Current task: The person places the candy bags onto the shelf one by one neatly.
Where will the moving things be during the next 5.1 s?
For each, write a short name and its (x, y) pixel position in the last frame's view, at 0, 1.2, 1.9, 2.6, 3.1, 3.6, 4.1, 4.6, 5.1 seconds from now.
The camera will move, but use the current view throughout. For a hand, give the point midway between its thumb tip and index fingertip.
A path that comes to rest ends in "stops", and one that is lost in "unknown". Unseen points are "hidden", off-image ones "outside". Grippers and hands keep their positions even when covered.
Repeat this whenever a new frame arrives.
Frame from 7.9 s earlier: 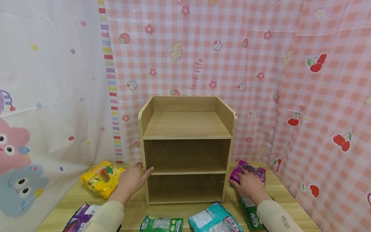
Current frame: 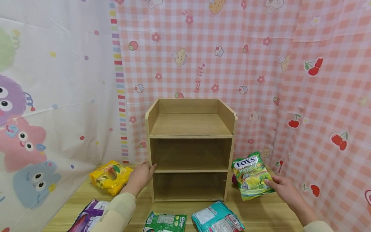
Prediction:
green and yellow Fox's candy bag: (253, 176) (271, 121) (238, 109) (217, 122) (209, 127) (212, 126) stops
right hand: (259, 176) (274, 128) (244, 115) (223, 118) (214, 121) (205, 136) stops

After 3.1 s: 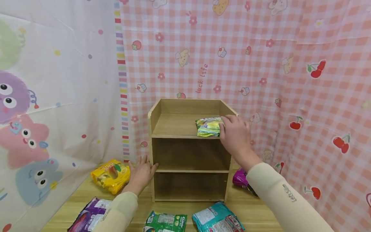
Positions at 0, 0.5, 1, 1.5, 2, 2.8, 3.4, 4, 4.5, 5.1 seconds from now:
right hand: (217, 121) (207, 136) (206, 137) (204, 136) (205, 137) (203, 137) (203, 135) (203, 134) (208, 130) (226, 124)

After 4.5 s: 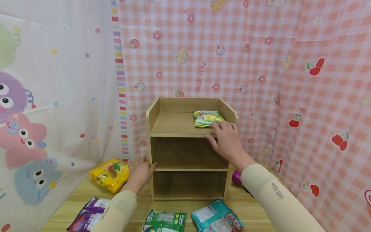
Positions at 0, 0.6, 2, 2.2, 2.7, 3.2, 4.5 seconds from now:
right hand: (207, 129) (225, 122) (227, 155) (226, 157) (226, 159) stops

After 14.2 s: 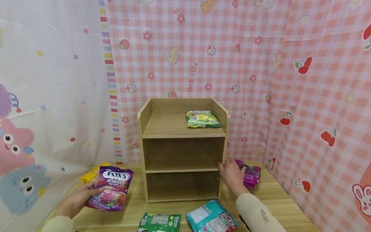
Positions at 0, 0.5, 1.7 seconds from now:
purple Fox's berries candy bag: (110, 189) (117, 176) (124, 155)
left hand: (105, 181) (110, 170) (118, 154)

